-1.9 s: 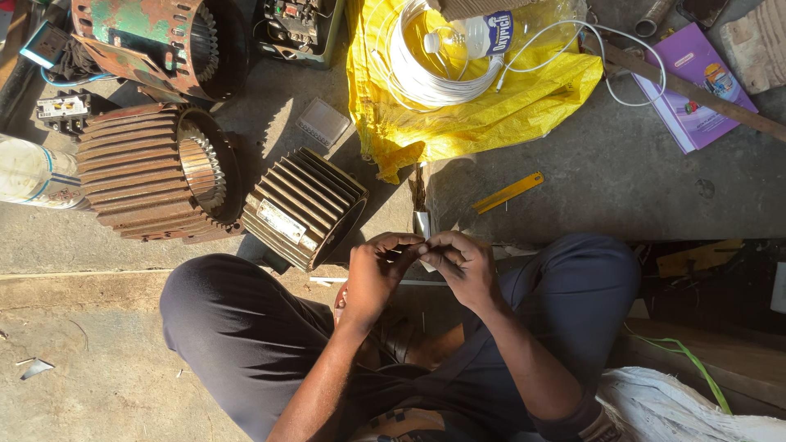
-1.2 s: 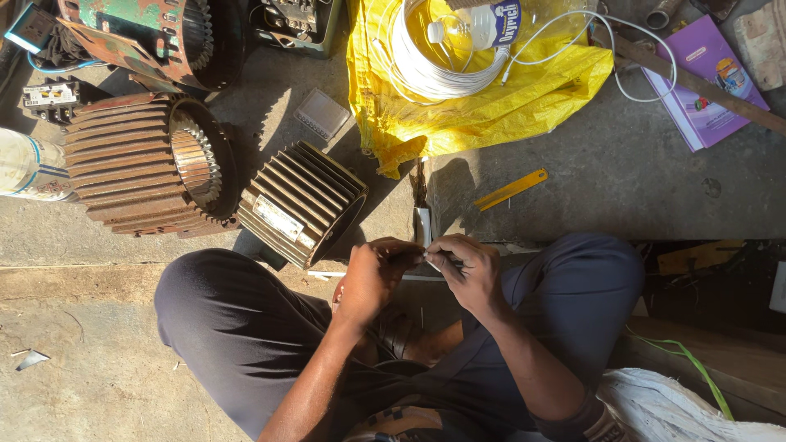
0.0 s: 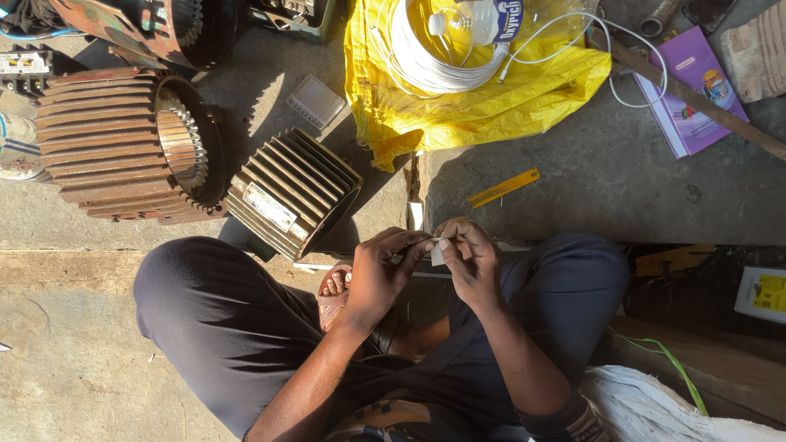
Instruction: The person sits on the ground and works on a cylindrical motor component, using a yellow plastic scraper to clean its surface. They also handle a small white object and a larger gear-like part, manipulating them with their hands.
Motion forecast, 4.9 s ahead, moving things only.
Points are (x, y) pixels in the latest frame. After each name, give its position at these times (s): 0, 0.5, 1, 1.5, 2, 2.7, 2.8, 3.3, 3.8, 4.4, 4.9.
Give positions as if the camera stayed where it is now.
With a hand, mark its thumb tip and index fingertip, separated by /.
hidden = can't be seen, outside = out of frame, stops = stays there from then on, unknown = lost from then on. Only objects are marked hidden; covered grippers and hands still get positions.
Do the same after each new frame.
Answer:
small white insulation paper piece: (437, 250) (441, 241) (443, 249) (439, 247) (446, 254) (436, 256) (436, 263) (438, 227) (433, 234) (434, 240) (434, 242)
left hand: (427, 248)/(429, 235) (423, 254)/(428, 239) (435, 257)/(439, 248) (437, 257)/(440, 247) (437, 267)/(440, 253) (433, 263)/(434, 254) (435, 262)/(435, 252) (423, 239)/(423, 239) (425, 240)/(427, 226) (428, 245)/(433, 236) (429, 249)/(435, 237)
right hand: (441, 242)/(443, 238) (440, 250)/(443, 234) (447, 251)/(449, 243) (443, 250)/(446, 249) (446, 256)/(449, 250) (441, 260)/(440, 256) (443, 258)/(440, 255) (463, 224)/(462, 220) (432, 243)/(435, 232) (439, 242)/(441, 233) (440, 243)/(440, 234)

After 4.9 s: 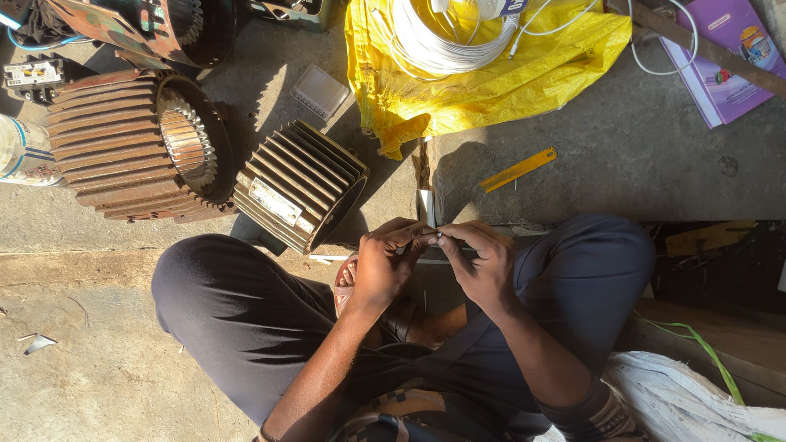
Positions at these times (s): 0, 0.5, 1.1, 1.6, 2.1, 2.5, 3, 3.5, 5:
small white insulation paper piece: (436, 236) (435, 243) (418, 264) (419, 264) (423, 266) (425, 270) (424, 269) (426, 267) hidden
left hand: (431, 243)/(437, 231) (426, 240)/(428, 225) (408, 274)/(409, 259) (414, 277)/(417, 264) (415, 278)/(415, 268) (417, 282)/(417, 274) (415, 284)/(413, 271) (418, 280)/(419, 270) (496, 166)/(511, 141)
right hand: (442, 237)/(443, 228) (435, 241)/(436, 231) (422, 262)/(421, 253) (427, 264)/(426, 254) (424, 268)/(427, 263) (425, 278)/(425, 267) (427, 279)/(425, 266) (427, 272)/(426, 266) (466, 226)/(497, 195)

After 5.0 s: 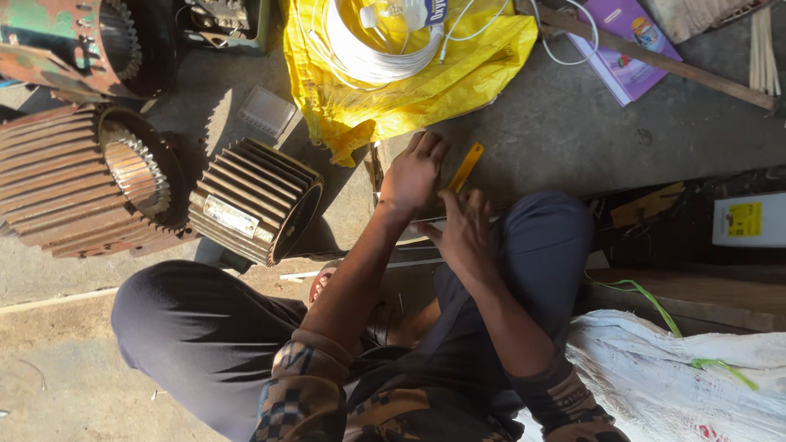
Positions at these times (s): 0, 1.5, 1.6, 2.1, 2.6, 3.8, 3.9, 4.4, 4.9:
small white insulation paper piece: hidden (434, 139) (435, 139) (436, 141) (434, 139) (446, 150) stops
yellow plastic scraper: (465, 168) (487, 124) (494, 126) (494, 110) (487, 115) (470, 165) (464, 169) (458, 187) (462, 174)
left hand: (437, 167)/(447, 143) (464, 194)/(451, 145) (464, 195)/(451, 144) (463, 198)/(451, 147) (462, 194)/(453, 144) (443, 120)/(442, 119) (444, 114)/(443, 119) (443, 100)/(442, 119) (445, 112)/(443, 122)
right hand: (417, 227)/(441, 194) (461, 151)/(467, 139) (464, 147)/(467, 143) (465, 139)/(469, 136) (459, 145)/(462, 146) (459, 157)/(454, 143) (461, 161)/(453, 143) (458, 171)/(450, 154) (457, 169)/(452, 146)

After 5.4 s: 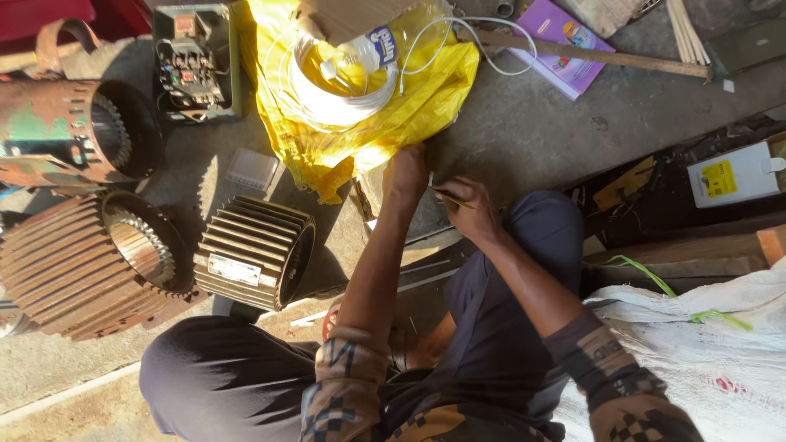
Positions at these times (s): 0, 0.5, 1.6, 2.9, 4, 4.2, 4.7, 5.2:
small white insulation paper piece: (431, 180) hidden hidden (410, 169) (423, 174) (421, 175) (425, 174) (416, 173)
yellow plastic scraper: (452, 199) (474, 180) (497, 167) (448, 132) (467, 163) (445, 175) (436, 209) (462, 165)
left hand: (425, 164)/(422, 158) (424, 148)/(421, 152) (441, 194)/(431, 179) (449, 214)/(427, 175) (418, 156)/(412, 154) (408, 142)/(407, 145) (420, 155)/(412, 151) (421, 173)/(422, 162)
right hand: (442, 195)/(437, 186) (440, 166)/(442, 157) (457, 162)/(458, 155) (429, 164)/(437, 157) (441, 167)/(446, 162) (435, 175)/(432, 168) (439, 200)/(429, 181) (434, 181)/(434, 185)

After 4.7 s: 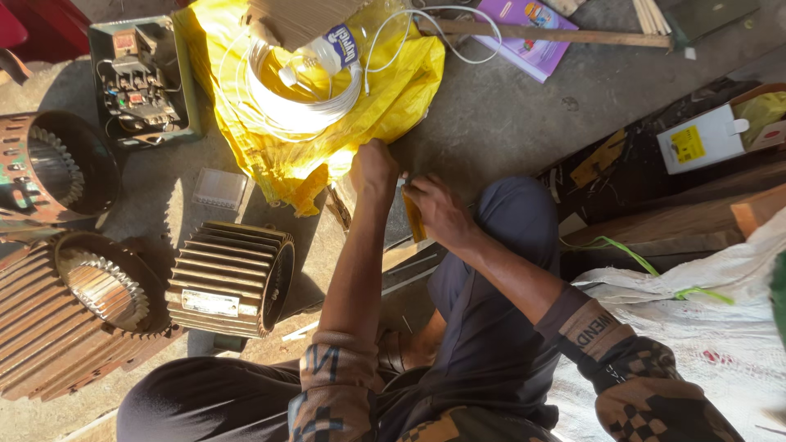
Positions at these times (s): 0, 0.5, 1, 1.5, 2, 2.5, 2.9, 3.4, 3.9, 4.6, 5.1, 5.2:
small white insulation paper piece: (402, 180) (392, 180) (378, 213) (360, 252) hidden hidden hidden (356, 310) (351, 280) hidden hidden hidden
yellow plastic scraper: (414, 216) (436, 168) (422, 168) (420, 183) stops
left hand: (394, 162)/(386, 158) (397, 180)/(397, 169) (392, 180)/(396, 174) (357, 253)/(359, 252) (330, 315)/(325, 312) (316, 312)/(321, 310) (317, 317)/(324, 315) (334, 316)/(334, 304) (344, 287)/(343, 278) (392, 179)/(383, 189) (411, 176)/(397, 179) (395, 174)/(383, 181)
right hand: (416, 206)/(405, 188) (411, 186)/(412, 191) (396, 194)/(415, 185) (370, 256)/(363, 250) (348, 310)/(343, 303) (348, 287)/(349, 282) (348, 313)/(347, 294) (355, 321)/(347, 299) (356, 294)/(353, 273) (436, 119)/(442, 106) (421, 21)/(433, 8) (463, 23)/(478, 9)

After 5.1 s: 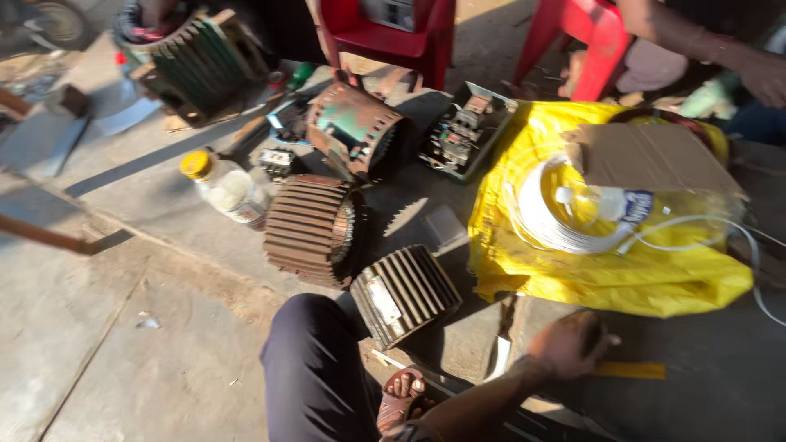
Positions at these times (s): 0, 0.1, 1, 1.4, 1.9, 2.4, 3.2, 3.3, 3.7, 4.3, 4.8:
small white insulation paper piece: hidden hidden (470, 428) (473, 409) (460, 407) (437, 403) hidden hidden hidden hidden hidden
left hand: (616, 344)/(596, 331) (600, 328)/(580, 321) (472, 412)/(474, 407) (463, 407)/(469, 390) (457, 406)/(465, 395) (417, 405)/(430, 391) (381, 335)/(360, 299) (383, 336)/(361, 299) (385, 336)/(363, 299) (386, 339)/(362, 299) (372, 333)/(344, 294)
right hand: (739, 216)/(764, 214) outside (475, 424)/(471, 410) (459, 421)/(477, 406) (455, 422)/(467, 405) (424, 414)/(435, 391) (449, 342)/(447, 319) (442, 334)/(442, 319) (442, 333)/(439, 318) (440, 331)/(435, 318) (449, 345)/(444, 337)

